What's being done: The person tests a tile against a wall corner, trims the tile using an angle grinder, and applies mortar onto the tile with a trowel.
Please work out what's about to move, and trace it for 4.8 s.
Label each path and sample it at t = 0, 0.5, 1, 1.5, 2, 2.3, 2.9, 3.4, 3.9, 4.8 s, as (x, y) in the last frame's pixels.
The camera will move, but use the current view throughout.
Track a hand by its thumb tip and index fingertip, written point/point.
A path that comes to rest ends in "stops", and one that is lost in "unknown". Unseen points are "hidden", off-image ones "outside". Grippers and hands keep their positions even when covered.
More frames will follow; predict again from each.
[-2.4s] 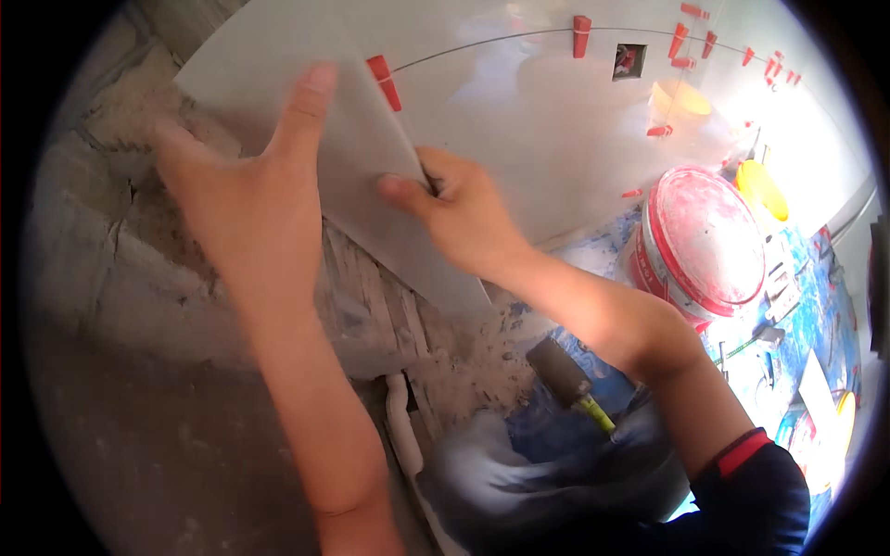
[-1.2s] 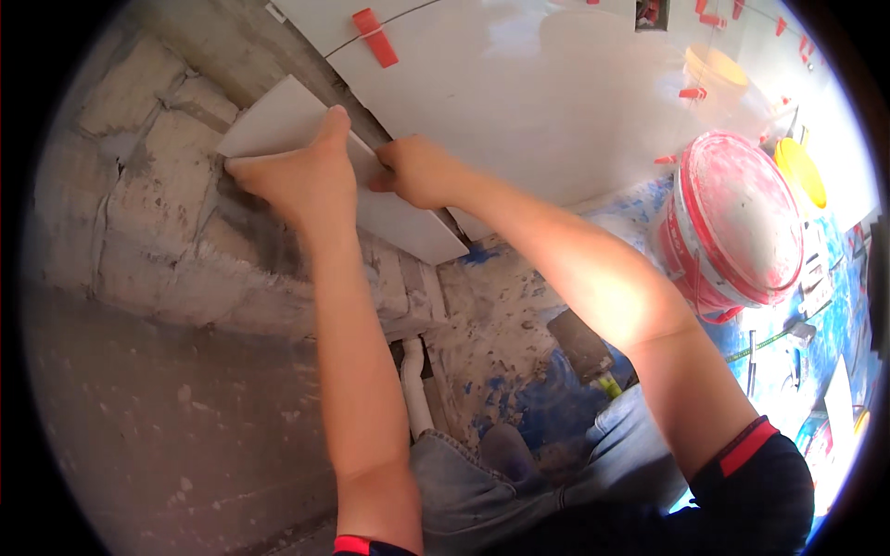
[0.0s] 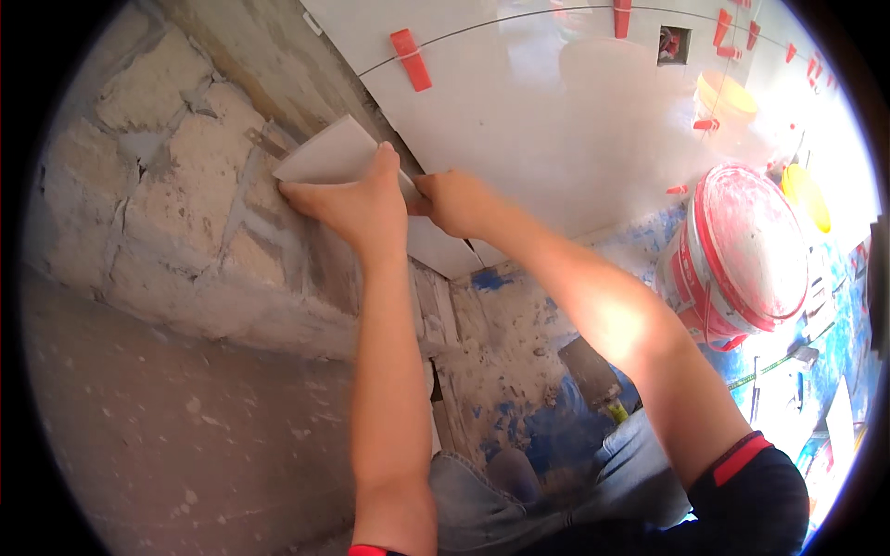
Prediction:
shorter white tile strip with metal tab: (400, 197) (367, 164) (361, 157) (348, 162) (347, 159) (347, 164) (394, 161) (359, 155) (350, 160) (341, 161)
left hand: (383, 143)/(289, 170) (396, 137)/(293, 176) (392, 151)/(299, 170) (377, 158)/(295, 177) (372, 160)/(299, 176) (371, 166)/(301, 181) (407, 148)/(338, 160) (384, 155)/(311, 165) (374, 167)/(302, 178) (364, 167)/(287, 182)
right hand: (411, 209)/(430, 203) (413, 197)/(428, 196) (410, 193)/(434, 192) (399, 196)/(422, 199) (400, 195)/(421, 198) (402, 202)/(423, 209) (425, 189)/(449, 191) (413, 198)/(441, 203) (405, 203)/(428, 212) (399, 197)/(411, 188)

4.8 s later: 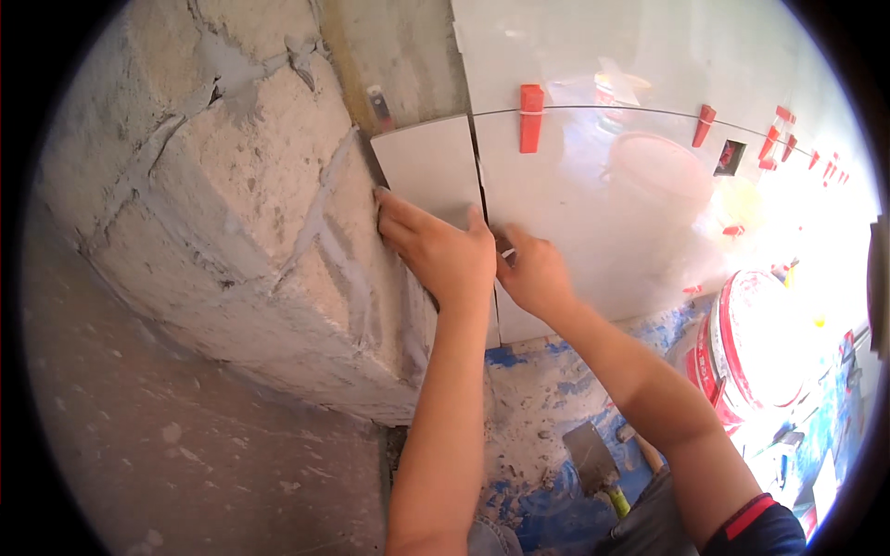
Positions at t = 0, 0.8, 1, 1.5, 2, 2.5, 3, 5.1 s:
shorter white tile strip with metal tab: (442, 192) (466, 205) (474, 206) (456, 170) (459, 193) (450, 194) (443, 193) (865, 240)
left hand: (470, 207)/(377, 193) (487, 217)/(418, 207) (496, 220)/(427, 206) (482, 198)/(408, 180) (476, 213)/(407, 192) (468, 214)/(402, 192) (470, 214)/(395, 202) (867, 324)/(870, 267)
right hand: (490, 252)/(503, 245) (506, 248)/(516, 246) (513, 251)/(523, 248) (502, 226)/(515, 221) (502, 244)/(516, 243) (496, 242)/(515, 242) (487, 249)/(503, 242) (843, 326)/(837, 334)

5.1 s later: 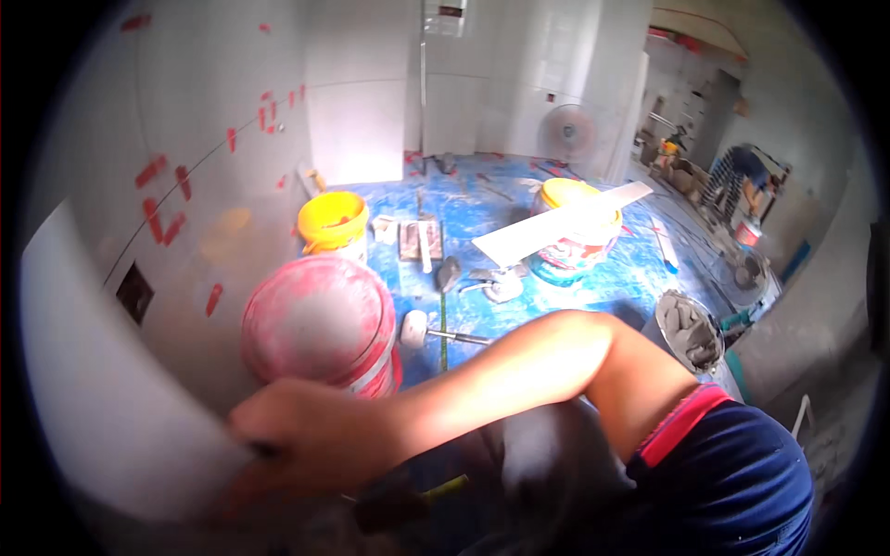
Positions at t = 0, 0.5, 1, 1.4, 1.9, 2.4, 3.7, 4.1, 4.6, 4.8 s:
shorter white tile strip with metal tab: (125, 410) (472, 214) (521, 213) (483, 190) (511, 176) (564, 176) (540, 251) (532, 258) stops
long tile strip with ribbed back: (563, 224) (563, 224) (563, 224) (565, 222) (585, 209) (613, 196) (586, 177) stops
left hand: (228, 530)/(142, 542) (461, 418)/(427, 366) (526, 298)/(481, 241) (525, 228)/(480, 167) (581, 211)/(529, 149) (617, 212)/(580, 159) (533, 318)/(507, 259) (512, 323)/(489, 265) stops
right hand: (245, 496)/(266, 462) (530, 215)/(487, 213) (528, 208)/(504, 215) (572, 195)/(557, 204) (574, 188)/(567, 197) (616, 198)/(612, 201) (574, 223)/(558, 237) (568, 227)/(554, 239) (569, 234)/(554, 238) (569, 236)/(554, 239)

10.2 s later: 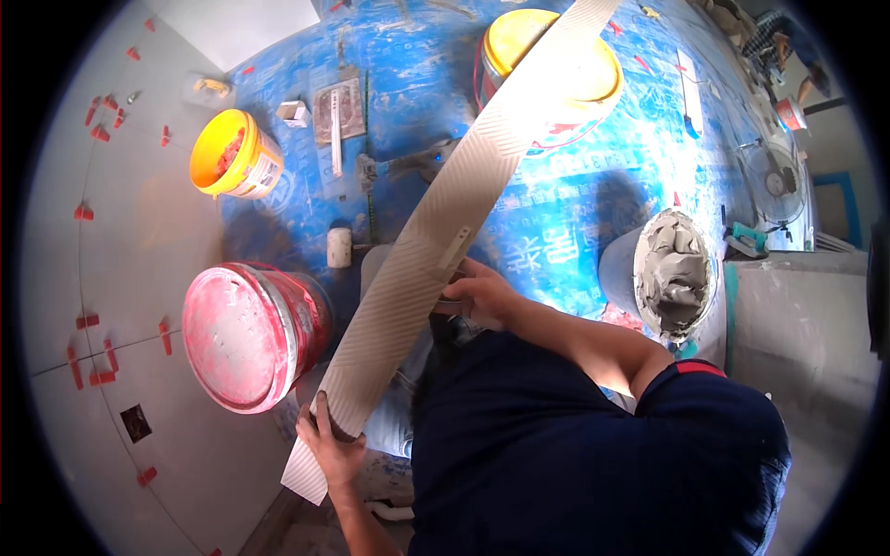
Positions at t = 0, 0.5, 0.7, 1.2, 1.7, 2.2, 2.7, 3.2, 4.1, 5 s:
shorter white tile strip with metal tab: (369, 357) (371, 356) (366, 360) (354, 362) (359, 384) (355, 436) (239, 338) (150, 94) hidden hidden
left hand: (356, 436)/(321, 393) (357, 436)/(322, 393) (354, 437)/(319, 395) (350, 441)/(312, 400) (364, 498)/(328, 459) (377, 524)/(375, 492) (321, 501)/(313, 486) (287, 437)/(281, 398) unknown
right hand: (447, 290)/(433, 257) (460, 301)/(439, 272) (470, 277)/(448, 259) (470, 247)/(447, 245) (430, 369)/(393, 337) (340, 424)/(316, 419) (365, 405)/(353, 385) (529, 441)/(498, 420) unknown

